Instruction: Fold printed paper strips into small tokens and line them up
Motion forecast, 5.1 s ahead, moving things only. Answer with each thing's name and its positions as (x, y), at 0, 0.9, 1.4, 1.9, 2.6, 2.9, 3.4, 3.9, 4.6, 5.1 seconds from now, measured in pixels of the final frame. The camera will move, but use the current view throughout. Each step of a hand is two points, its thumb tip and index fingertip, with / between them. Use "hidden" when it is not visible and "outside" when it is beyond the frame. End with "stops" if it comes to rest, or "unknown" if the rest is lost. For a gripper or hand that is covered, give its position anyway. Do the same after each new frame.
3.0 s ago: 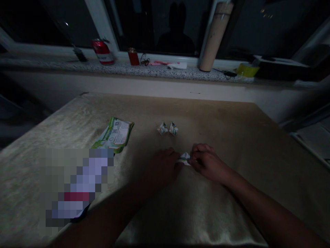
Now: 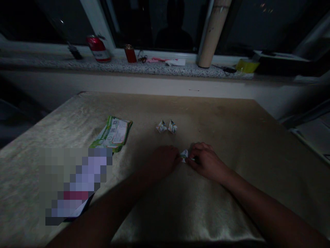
folded white and green printed paper: (184, 156) (184, 156) (184, 156) (184, 158) (184, 162) (182, 162) (184, 164) (184, 163) (182, 164) (181, 164)
left hand: (181, 158)/(177, 160) (181, 160)/(172, 161) (178, 165)/(178, 164) (180, 172)/(179, 165) (178, 168)/(179, 165) (176, 169)/(177, 158) (176, 170)/(176, 159) (177, 160)/(176, 161) (176, 167)/(176, 167) (173, 166)/(178, 165)
right hand: (188, 160)/(190, 162) (186, 162)/(191, 162) (188, 159)/(186, 157) (187, 168)/(186, 166) (187, 168)/(182, 161) (186, 168)/(181, 163) (188, 160)/(184, 159) (186, 161)/(183, 157) (184, 163)/(181, 163) (182, 162)/(182, 164)

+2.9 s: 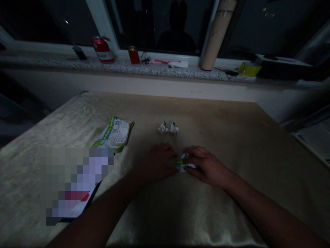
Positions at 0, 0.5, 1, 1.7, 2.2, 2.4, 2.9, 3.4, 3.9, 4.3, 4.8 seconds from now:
left hand: (177, 171)/(179, 160) (177, 171)/(177, 161) (178, 162)/(177, 163) (177, 169)/(177, 169) (174, 168)/(179, 167) (171, 165)/(180, 164) (174, 162)/(177, 161) (174, 161)/(176, 161) (178, 157)/(179, 157) (174, 161)/(176, 161) (177, 158)/(179, 159)
right hand: (187, 170)/(182, 165) (189, 162)/(185, 161) (187, 163)/(184, 159) (185, 165)/(182, 165) (183, 164)/(183, 166) stops

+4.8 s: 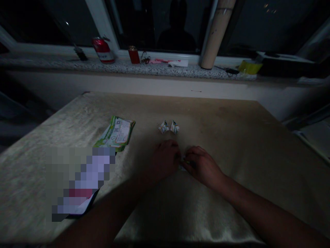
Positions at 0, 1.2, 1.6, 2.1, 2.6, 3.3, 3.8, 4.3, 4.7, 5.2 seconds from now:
folded white and green printed paper: (183, 164) (193, 164) (193, 164) (192, 165) (191, 164) (192, 167) stops
left hand: (178, 156)/(179, 158) (190, 167)/(200, 165) (189, 167)/(200, 163) (185, 166)/(199, 162) (182, 165)/(194, 162) (193, 171)/(193, 169) (189, 166)/(189, 166) (189, 165)/(187, 166) (187, 166)/(188, 165) (186, 166)/(189, 164)
right hand: (182, 164)/(185, 165) (206, 160)/(203, 163) (206, 159)/(201, 164) (208, 163)/(214, 170) (201, 166)/(206, 170) (195, 165)/(196, 164) (194, 164)/(193, 165) (194, 164)/(196, 169) (199, 167)/(200, 171) (192, 158)/(199, 160)

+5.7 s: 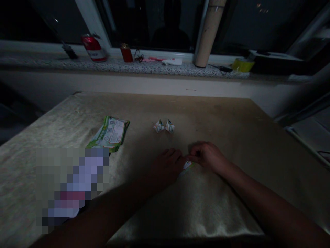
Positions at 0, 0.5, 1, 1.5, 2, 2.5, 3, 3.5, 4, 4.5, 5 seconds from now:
folded white and green printed paper: (186, 166) (185, 166) (181, 165) (178, 163) (177, 162) (177, 161) (178, 161) stops
left hand: (182, 164)/(183, 163) (182, 163)/(181, 164) (178, 159)/(176, 159) (172, 172)/(170, 173) (172, 167)/(165, 171) (170, 166)/(165, 168) (171, 167)/(167, 165) (172, 166)/(171, 168) (171, 162)/(172, 165) stops
right hand: (187, 158)/(195, 159) (191, 160)/(193, 160) (188, 171)/(185, 166) (187, 169)/(188, 171) (185, 165)/(193, 168) (186, 163)/(192, 168) (188, 161)/(192, 167) (180, 168)/(180, 166) (178, 165)/(176, 166) (180, 163)/(179, 166) (183, 162)/(188, 164)

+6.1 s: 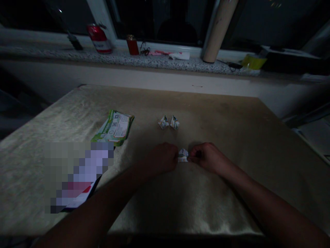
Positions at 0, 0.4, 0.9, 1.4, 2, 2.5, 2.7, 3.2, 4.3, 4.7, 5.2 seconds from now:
left hand: (175, 158)/(175, 160) (176, 158)/(175, 160) (177, 159)/(175, 160) (177, 159)/(175, 160) (182, 159)/(175, 159) (177, 160)/(171, 161) (173, 160)/(168, 160) (171, 160)/(172, 155) (177, 157)/(176, 157) (171, 155)/(173, 156) (180, 159)/(179, 156)
right hand: (191, 158)/(192, 161) (191, 157)/(190, 159) (185, 158)/(190, 159) (188, 159)/(190, 159) (195, 158)/(195, 157) (195, 159)/(196, 157) (196, 159)/(197, 157) (187, 161)/(184, 148) (190, 167)/(186, 168) (189, 166)/(186, 167) (190, 165)/(187, 157)

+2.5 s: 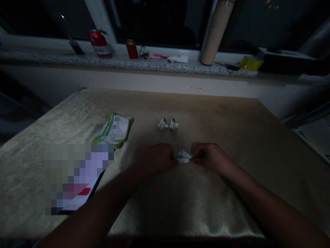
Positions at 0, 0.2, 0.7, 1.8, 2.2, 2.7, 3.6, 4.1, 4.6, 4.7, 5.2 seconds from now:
folded white and green printed paper: (183, 156) (182, 157) (182, 157) (182, 163) (181, 162) (185, 161) (186, 165) (185, 164) (184, 165) (185, 164) (190, 159)
left hand: (177, 162)/(171, 162) (173, 162)/(168, 162) (171, 162)/(171, 157) (176, 159)/(175, 158) (171, 157)/(172, 158) (179, 161)/(178, 158) (184, 167)/(185, 160) (186, 159)/(181, 164) (186, 161)/(182, 166) (186, 161)/(183, 165) (189, 156)/(186, 161)
right hand: (195, 160)/(195, 159) (196, 160)/(197, 159) (187, 163)/(184, 149) (190, 168)/(186, 169) (188, 168)/(185, 168) (189, 167)/(187, 158) (190, 167)/(189, 163) (199, 162)/(193, 160) (196, 168)/(194, 166) (196, 165)/(193, 161) (197, 152)/(196, 159)

